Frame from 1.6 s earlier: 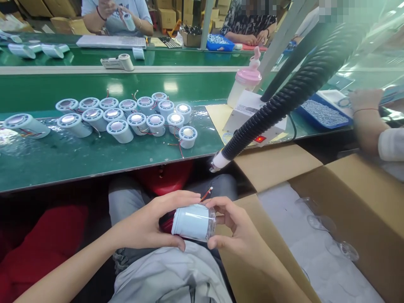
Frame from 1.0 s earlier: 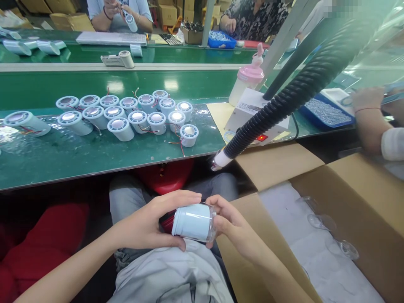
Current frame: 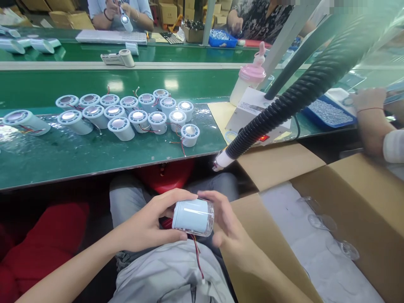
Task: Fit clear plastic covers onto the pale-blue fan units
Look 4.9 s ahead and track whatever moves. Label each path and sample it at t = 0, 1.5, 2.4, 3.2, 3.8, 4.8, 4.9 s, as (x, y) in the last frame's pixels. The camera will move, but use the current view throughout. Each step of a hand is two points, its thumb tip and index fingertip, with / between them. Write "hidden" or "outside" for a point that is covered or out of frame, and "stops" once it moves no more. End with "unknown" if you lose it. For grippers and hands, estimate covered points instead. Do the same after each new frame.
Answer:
pale-blue fan unit: (191, 217) hidden (203, 82) stops
pale-blue fan unit: (190, 135) (190, 135) (178, 205) (193, 211) (194, 209) (194, 217) (194, 218)
left hand: (188, 238)/(198, 199) (200, 63)/(200, 67) (184, 181)/(186, 195) (197, 235)/(203, 198) (194, 226)/(200, 191) (187, 243)/(201, 198) (187, 243)/(201, 198)

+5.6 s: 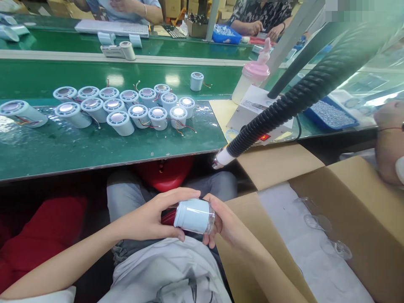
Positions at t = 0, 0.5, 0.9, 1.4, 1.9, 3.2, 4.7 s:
pale-blue fan unit: (193, 216) (210, 176) (208, 175) (204, 201) (198, 209) (175, 56) (192, 65)
clear plastic cover: (207, 219) (215, 184) (214, 182) (215, 208) (211, 213) hidden hidden
pale-blue fan unit: (178, 117) (178, 117) (178, 117) (178, 117) (178, 117) (178, 117) (178, 187)
left hand: (184, 239)/(199, 194) (212, 177)/(213, 159) (206, 180)/(207, 159) (190, 226)/(199, 182) (192, 228)/(202, 193) (183, 55)/(181, 51) (183, 161)/(187, 175)
right hand: (208, 195)/(201, 208) (219, 171)/(204, 177) (218, 168)/(202, 176) (218, 184)/(208, 199) (224, 206)/(202, 200) unknown

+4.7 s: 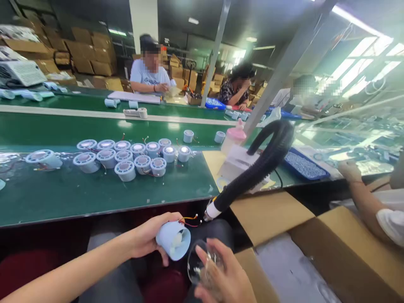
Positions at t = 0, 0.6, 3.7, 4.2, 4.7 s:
pale-blue fan unit: (174, 240) (174, 261) hidden hidden hidden
pale-blue fan unit: (158, 167) (158, 167) (157, 168) (165, 278) (182, 257)
clear plastic cover: hidden hidden hidden (196, 252) (196, 265)
left hand: (181, 211)/(183, 226) (181, 247)/(185, 253) (172, 164)/(168, 164) (183, 258)/(183, 272) (189, 283)/(192, 242)

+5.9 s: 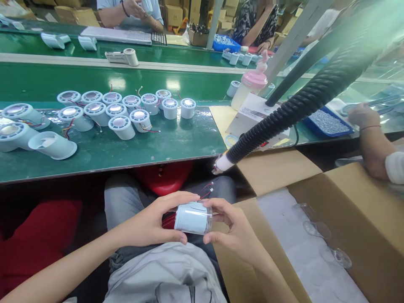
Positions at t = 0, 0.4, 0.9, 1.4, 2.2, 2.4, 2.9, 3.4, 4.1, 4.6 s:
pale-blue fan unit: (191, 219) (190, 219) (192, 222) (193, 215) (210, 179) (208, 179) (211, 178) (209, 175) (207, 176) (203, 212)
clear plastic cover: (206, 220) (204, 220) (206, 224) (209, 220) (213, 189) (212, 188) (213, 188) (207, 187) (207, 186) (215, 219)
left hand: (187, 243)/(198, 198) (185, 245)/(198, 199) (184, 247)/(200, 202) (188, 240)/(199, 191) (202, 183)/(208, 164) (202, 184)/(208, 165) (207, 184)/(214, 166) (210, 180)/(217, 161) (203, 182)/(212, 163) (188, 232)/(206, 203)
right hand: (201, 239)/(202, 206) (201, 233)/(202, 205) (207, 214)/(204, 210) (211, 199)/(201, 210) (217, 174)/(205, 183) (217, 175)/(204, 182) (219, 176)/(204, 180) (211, 174)/(197, 178) (214, 173)/(196, 177) (213, 194)/(197, 218)

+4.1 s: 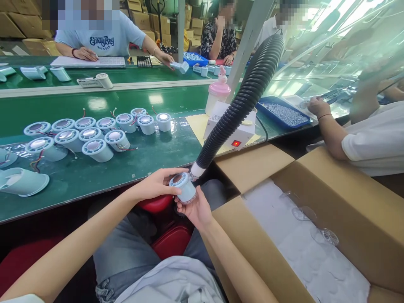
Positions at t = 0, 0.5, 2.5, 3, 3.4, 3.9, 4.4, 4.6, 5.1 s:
pale-blue fan unit: (183, 187) (181, 224) (156, 102) stops
clear plastic cover: (189, 196) (197, 228) hidden hidden hidden hidden hidden hidden hidden
pale-blue fan unit: (117, 140) (117, 140) (117, 140) (110, 138) (148, 211) (161, 218) (170, 226) (167, 223) (163, 228)
clear plastic cover: hidden hidden hidden hidden hidden (182, 216) (176, 225) (178, 224) (181, 229)
left hand: (183, 193)/(191, 172) (172, 248)/(183, 215) (149, 108)/(148, 104) (105, 147)/(116, 137) (144, 186)/(154, 199) (166, 216)/(170, 210) (170, 249)/(178, 208) (168, 242)/(173, 206) (163, 249)/(171, 207)
right hand: (195, 182)/(179, 189) (195, 202)/(181, 231) unknown

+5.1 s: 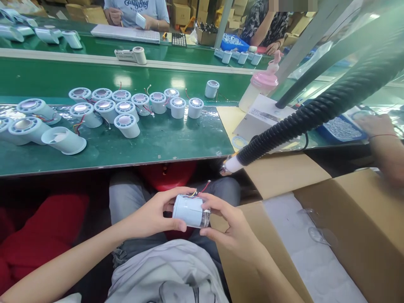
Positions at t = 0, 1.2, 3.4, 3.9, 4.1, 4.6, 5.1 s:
pale-blue fan unit: (127, 125) (127, 125) (127, 125) (127, 125) (122, 125) (169, 233) (182, 215)
left hand: (189, 232)/(195, 193) (184, 245)/(199, 199) unknown
right hand: (201, 231)/(201, 207) (209, 211)/(204, 207) unknown

